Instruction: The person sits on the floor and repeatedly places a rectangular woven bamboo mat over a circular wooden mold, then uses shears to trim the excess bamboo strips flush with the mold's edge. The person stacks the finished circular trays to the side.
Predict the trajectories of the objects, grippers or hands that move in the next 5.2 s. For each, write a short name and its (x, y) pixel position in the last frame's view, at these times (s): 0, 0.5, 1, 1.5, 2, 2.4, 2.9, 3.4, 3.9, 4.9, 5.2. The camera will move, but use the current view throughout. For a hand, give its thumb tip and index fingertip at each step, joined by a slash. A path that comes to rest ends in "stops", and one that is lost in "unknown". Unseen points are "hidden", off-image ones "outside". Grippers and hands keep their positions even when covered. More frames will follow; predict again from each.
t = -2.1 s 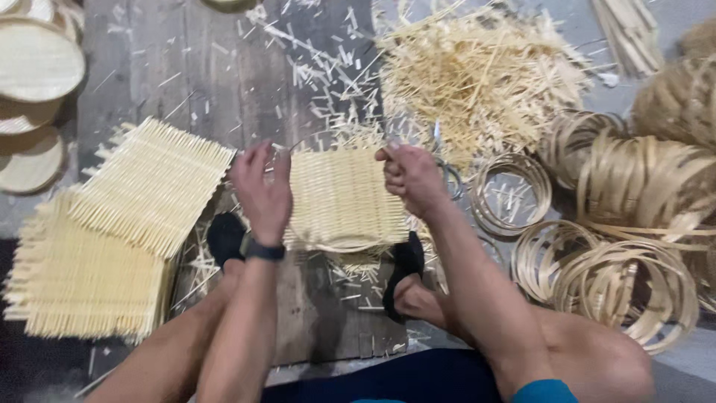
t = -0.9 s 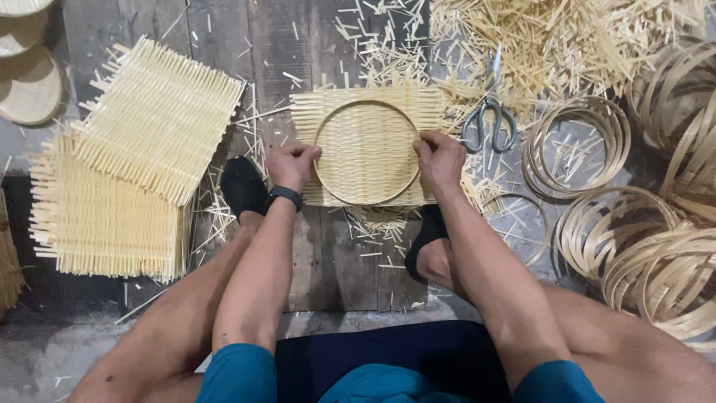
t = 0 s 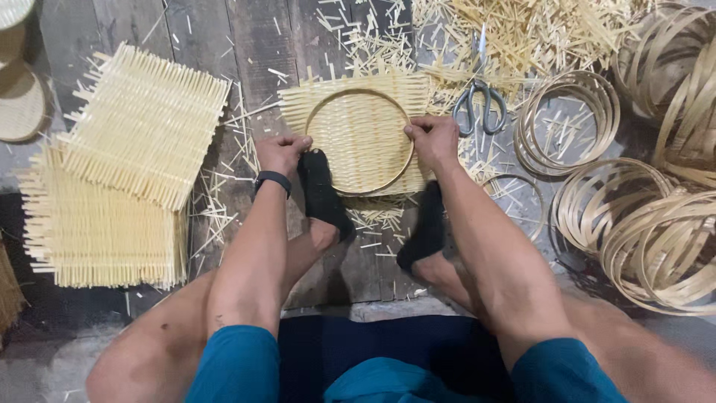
woven bamboo mat: (356, 137) (360, 134) (365, 139) (359, 148) (358, 153) (353, 149) (360, 145) (353, 165) (333, 152) (351, 152) (364, 156)
thin bamboo hoop: (358, 141) (362, 147) (360, 150) (358, 148) (358, 154) (353, 150) (359, 146) (352, 167) (333, 154) (351, 154) (364, 157)
round wooden mold: hidden hidden hidden hidden hidden hidden hidden (353, 167) (332, 153) (351, 153) (365, 155)
metal shears: (480, 88) (480, 88) (480, 88) (480, 88) (480, 88) (480, 88) (480, 88) (465, 112) (456, 147) (454, 141) (416, 156)
left hand: (308, 140)/(302, 142) (324, 112)/(316, 101) (338, 100)/(338, 98) (338, 99)/(337, 108) (338, 98)/(335, 110) (311, 112)/(309, 130) (344, 119)/(323, 124) (313, 203)/(325, 183) (355, 160)/(295, 132) (368, 167)/(321, 128) (385, 174)/(346, 130)
right hand: (409, 129)/(413, 121) (358, 183)/(366, 137) (337, 194)/(333, 158) (362, 94)/(363, 104) (379, 95)/(379, 120) (378, 91)/(378, 109) (540, 82)/(554, 100) (461, 150)/(476, 138) (451, 171)/(446, 166) (453, 157)/(467, 161) (426, 171)/(443, 157)

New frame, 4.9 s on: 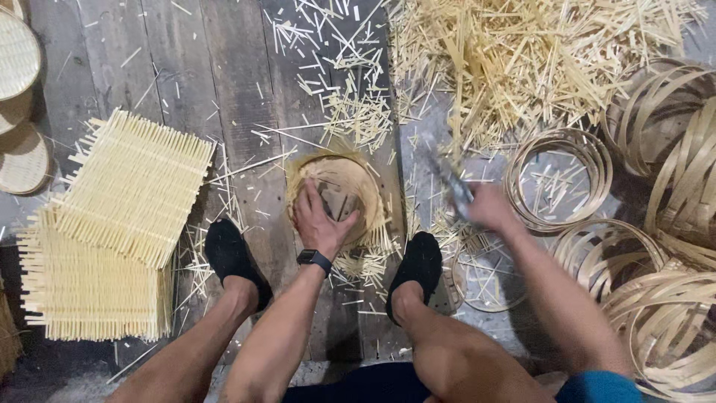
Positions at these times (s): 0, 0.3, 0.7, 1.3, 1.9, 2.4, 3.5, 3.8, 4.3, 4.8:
woven bamboo mat: (338, 199) (351, 203) (354, 206) (351, 210) (349, 209) stops
thin bamboo hoop: (338, 201) (351, 204) (354, 206) (353, 211) (351, 209) (352, 211) (349, 206) stops
round wooden mold: (338, 200) (353, 202) (356, 203) (356, 211) (353, 208) (355, 210) (351, 206) stops
metal shears: (452, 181) (410, 198) (403, 180) (419, 186) (409, 179) (412, 172) (411, 181) (404, 185) (407, 185) (409, 182)
left hand: (356, 213)/(307, 176) (374, 221)/(332, 177) (372, 226)/(334, 178) (364, 239)/(357, 185) (362, 233)/(336, 181) (348, 236)/(355, 184) (368, 224)/(325, 181) (366, 231)/(338, 178) (372, 240)/(346, 176) (359, 238)/(361, 185)
right hand: (449, 200)/(467, 200) (419, 215)/(439, 199) (415, 191)/(436, 177) (433, 194)/(450, 182) (422, 194)/(438, 175) (425, 192)/(446, 167) (426, 190)/(439, 178) (422, 181)/(427, 174) (422, 185)/(431, 176) (429, 189)/(437, 175)

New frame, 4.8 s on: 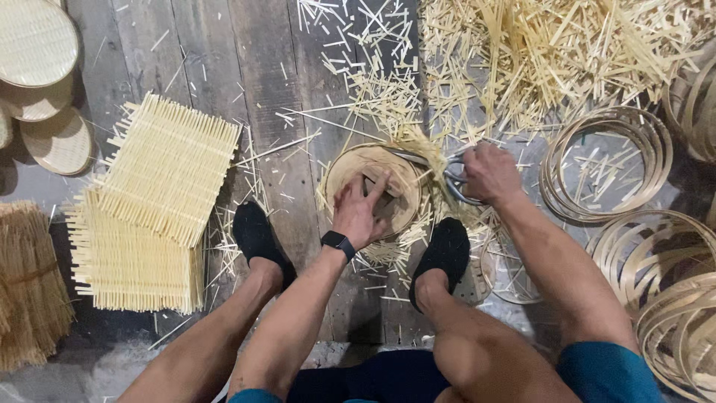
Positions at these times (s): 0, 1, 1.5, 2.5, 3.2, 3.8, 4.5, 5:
woven bamboo mat: (373, 193) (371, 198) (381, 201) (389, 203) (388, 195) (382, 180) (378, 176) (354, 214)
thin bamboo hoop: (373, 193) (372, 198) (381, 201) (388, 203) (388, 195) (383, 180) (379, 176) (354, 214)
round wooden mold: (375, 193) (375, 199) (379, 204) (385, 206) (388, 194) (396, 186) (409, 182) (451, 186)
metal shears: (441, 167) (462, 165) (488, 152) stops
left hand: (385, 224)/(389, 169) (358, 214)/(398, 195) (366, 157)/(360, 156) (339, 197)/(339, 197) (364, 221)/(372, 219) (364, 215)/(358, 195) (382, 191)/(378, 169) (326, 216)/(328, 215)
right hand: (463, 175)/(471, 160) (466, 171)/(479, 161) (477, 176)/(493, 160) (427, 207)/(429, 205) (426, 215)/(428, 218) (416, 197)/(419, 187) (418, 195)/(409, 187) (480, 193)/(457, 184)

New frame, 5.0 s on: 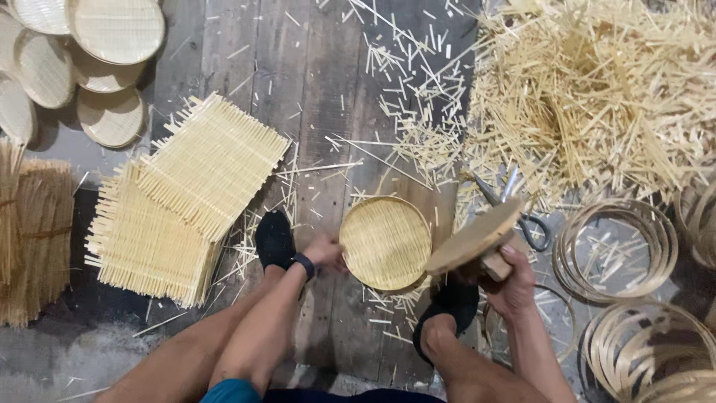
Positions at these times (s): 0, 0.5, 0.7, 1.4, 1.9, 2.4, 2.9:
woven bamboo mat: (386, 243) outside stops
thin bamboo hoop: (386, 243) outside stops
round wooden mold: (478, 237) (438, 231) (415, 222) (406, 212) hidden hidden hidden
woven bamboo mat: (215, 166) (215, 166) (215, 166) (207, 138) (402, 209) (399, 207) (401, 203)
woven bamboo mat: hidden hidden hidden (243, 153) (297, 116) stops
left hand: (342, 240)/(344, 240) (398, 219)/(406, 218) (371, 210)/(370, 203) (226, 173)/(221, 159) (362, 261)/(383, 252) (348, 206)/(345, 199) (340, 187)/(322, 173)
right hand: (506, 250)/(483, 238) (470, 241)/(448, 225) (461, 227)/(434, 219) (463, 229)/(454, 230) (456, 223)/(458, 215) (449, 222)/(460, 207) (614, 265)/(620, 263)

